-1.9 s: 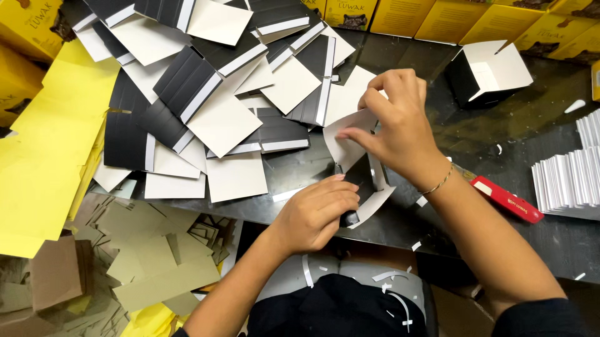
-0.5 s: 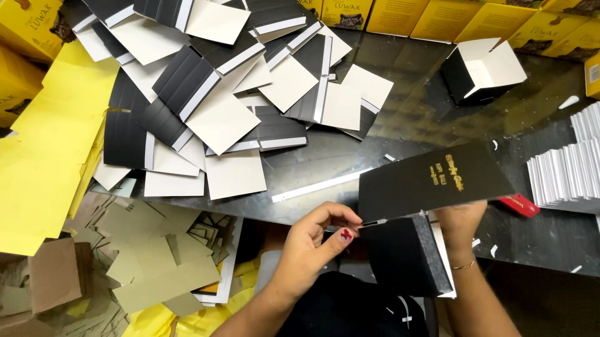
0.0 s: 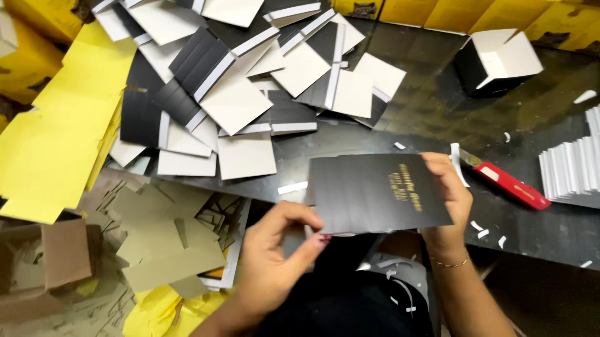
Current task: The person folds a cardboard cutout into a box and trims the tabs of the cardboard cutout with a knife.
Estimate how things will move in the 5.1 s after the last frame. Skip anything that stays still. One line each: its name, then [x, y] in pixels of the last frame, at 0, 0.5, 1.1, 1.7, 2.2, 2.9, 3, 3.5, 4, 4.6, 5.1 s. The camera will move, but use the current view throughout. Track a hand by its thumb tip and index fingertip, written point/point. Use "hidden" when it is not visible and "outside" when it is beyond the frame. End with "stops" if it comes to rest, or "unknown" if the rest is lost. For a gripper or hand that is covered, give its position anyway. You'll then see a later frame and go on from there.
black cardboard box cutout: [377, 195] [131, 280] hidden hidden hidden hidden hidden hidden hidden hidden hidden
black cardboard box cutout: [221, 77] [221, 77] [221, 77] [258, 130] [403, 175] [367, 143] [375, 142] [362, 147] [374, 174] [379, 180] [373, 162]
red utility knife: [506, 183] [506, 183] [506, 183] [506, 183] [506, 183] [506, 183] [584, 182] [570, 217] [525, 182] outside [586, 248]
left hand: [319, 237]/[314, 228] [116, 253]/[134, 249] [215, 176]/[221, 167] [216, 110]/[251, 82] [411, 216]/[412, 192] [395, 209]/[383, 171] [370, 192]/[374, 167] [385, 168]/[377, 169] [386, 178]/[402, 158] [392, 183]/[413, 167] [370, 179]/[381, 169]
right hand: [414, 176]/[413, 169] [396, 178]/[399, 176] [397, 177]/[400, 177] [409, 185]/[404, 179] [416, 175]/[412, 133] [456, 167]/[450, 151] [468, 169]/[479, 151] [494, 159]/[466, 164] [426, 162]/[414, 191] [410, 176]/[431, 194] [409, 223]/[429, 226]

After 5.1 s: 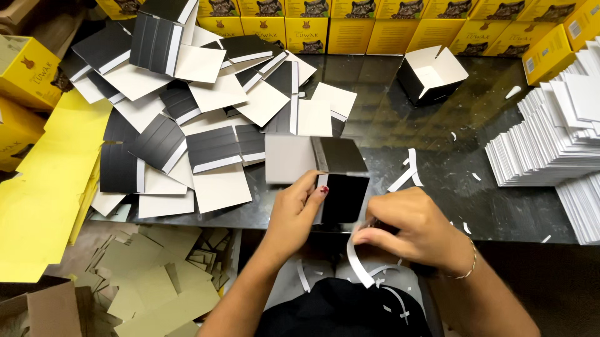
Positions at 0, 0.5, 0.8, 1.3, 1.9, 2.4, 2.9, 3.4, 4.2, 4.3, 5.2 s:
black cardboard box cutout: [328, 176] [320, 163] [325, 163] [322, 179] [336, 188] [337, 183] [338, 173] [333, 167] [331, 157] stops
red utility knife: [438, 209] [437, 213] [442, 202] [441, 207] [441, 213] [441, 207] [502, 205] [468, 183] stops
left hand: [325, 191]/[333, 181] [329, 199]/[343, 197] [331, 199]/[345, 190] [328, 200]/[334, 182] [330, 205]/[337, 217] [331, 204]/[349, 198] [330, 195]/[335, 198] [301, 204]/[325, 197] [315, 195]/[328, 180] [324, 201]/[324, 174] [326, 190]/[316, 173]
right hand: [354, 222]/[375, 224] [349, 187]/[366, 195] [345, 192]/[364, 197] [371, 215]/[393, 230] [351, 192]/[370, 199] [344, 200]/[367, 206] [407, 183]/[427, 187] [397, 157]/[395, 147] [353, 164]/[353, 165] [362, 162]/[356, 166] [356, 181]/[359, 168]

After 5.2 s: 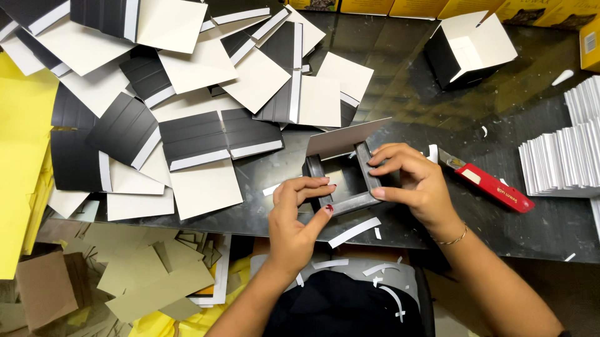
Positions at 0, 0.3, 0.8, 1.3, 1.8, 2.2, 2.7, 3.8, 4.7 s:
black cardboard box cutout: [343, 172] [343, 170] [339, 163] [332, 171] [329, 175] [325, 177] [322, 181] [347, 201] outside
left hand: [331, 207]/[320, 186] [331, 204]/[313, 184] [320, 217]/[279, 179] [333, 211]/[299, 132] [333, 214]/[312, 144] [334, 215]/[312, 143] [332, 222]/[313, 144] [335, 229]/[319, 150] [320, 148]/[328, 76]
right hand: [368, 194]/[372, 177] [371, 191]/[384, 165] [401, 163]/[386, 166] [356, 154]/[329, 139] [356, 198]/[330, 190] [352, 203]/[326, 191] [357, 213]/[326, 197] [404, 180]/[397, 143] [499, 85]/[513, 63]

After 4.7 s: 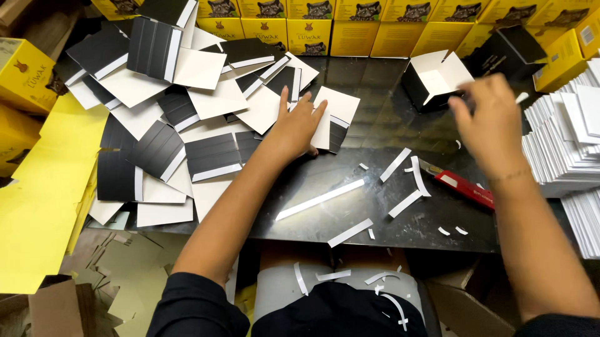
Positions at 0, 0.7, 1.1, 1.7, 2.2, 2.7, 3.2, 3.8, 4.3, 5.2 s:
black cardboard box cutout: [298, 108] [315, 157] [334, 197] [355, 168] [354, 181] [350, 180] [330, 161] [337, 200] [340, 204] [342, 205]
red utility knife: [461, 185] [424, 165] [381, 180] [376, 183] [391, 192] [382, 209] [360, 235] [378, 191] [454, 220] [456, 209]
left hand: [318, 161]/[323, 103] [310, 155]/[305, 134] [334, 179]/[343, 156] [373, 251]/[345, 172] [358, 216]/[345, 207] [352, 204]/[350, 211] [348, 168]/[340, 165] [343, 204]/[357, 180] [344, 208]/[354, 185] [348, 221]/[355, 184]
right hand: [455, 100]/[462, 83] [404, 173]/[408, 153] [373, 186]/[374, 181] [374, 187]/[380, 185] [380, 196]/[388, 193] [365, 204]/[369, 200] [341, 216]/[350, 204] [376, 182]/[375, 207] [368, 186]/[385, 206] [364, 188]/[386, 196]

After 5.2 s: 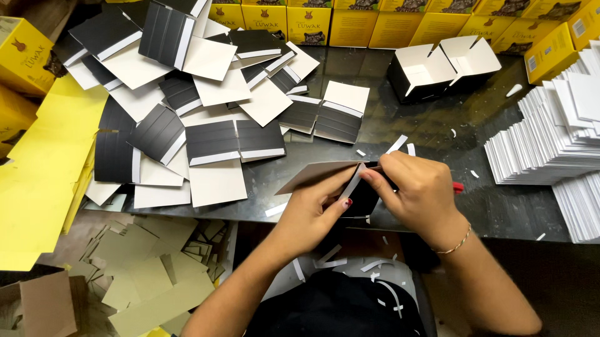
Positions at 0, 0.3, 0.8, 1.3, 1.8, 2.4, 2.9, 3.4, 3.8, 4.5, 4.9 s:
black cardboard box cutout: [342, 187] [353, 170] [337, 150] [327, 152] [330, 153] [333, 167] [341, 169] [333, 168] [344, 163] [345, 152] [346, 157]
red utility knife: [456, 187] [473, 173] [441, 179] [439, 208] [440, 190] [441, 193] [441, 196] [409, 197] [483, 171] [453, 166] [453, 166]
left hand: [349, 201]/[356, 165] [359, 225]/[365, 169] [331, 185]/[334, 147] [335, 190]/[345, 171] [336, 191]/[350, 175] [320, 176]/[322, 180] [335, 185]/[347, 183] [318, 150]/[330, 139] [324, 207]/[331, 205] [313, 183]/[333, 176] [316, 183]/[334, 173]
right hand: [365, 169]/[386, 177] [377, 146]/[401, 160] [354, 205]/[376, 204] [357, 172]/[373, 191] [345, 181]/[367, 193] [352, 241]/[383, 217] [351, 171]/[372, 180] [337, 226]/[353, 221] [417, 155]/[423, 149] [360, 159]/[357, 158] [363, 165]/[364, 164]

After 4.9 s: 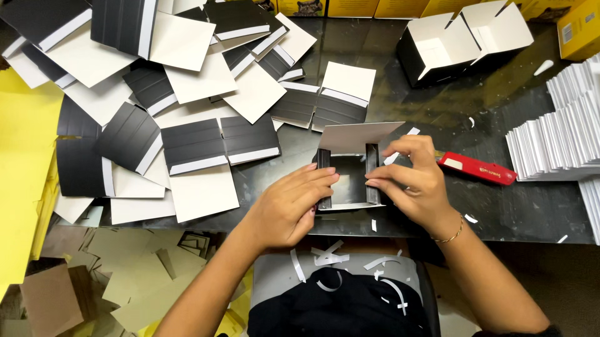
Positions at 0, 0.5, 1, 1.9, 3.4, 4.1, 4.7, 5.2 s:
black cardboard box cutout: [350, 168] [348, 169] [346, 166] [344, 161] [344, 183] [346, 183] [348, 184] [389, 170]
left hand: [315, 204]/[336, 190] [336, 212]/[334, 191] [336, 200]/[336, 192] [328, 192]/[304, 170] [345, 220]/[330, 145] [346, 225]/[331, 147] [342, 226]/[326, 150] [308, 202]/[333, 204]
right hand: [369, 175]/[371, 175] [386, 213]/[373, 181] [371, 196]/[376, 180] [380, 182]/[383, 180] [356, 210]/[333, 198] [358, 239]/[339, 206] [390, 203]/[377, 156] [422, 160]/[427, 150]

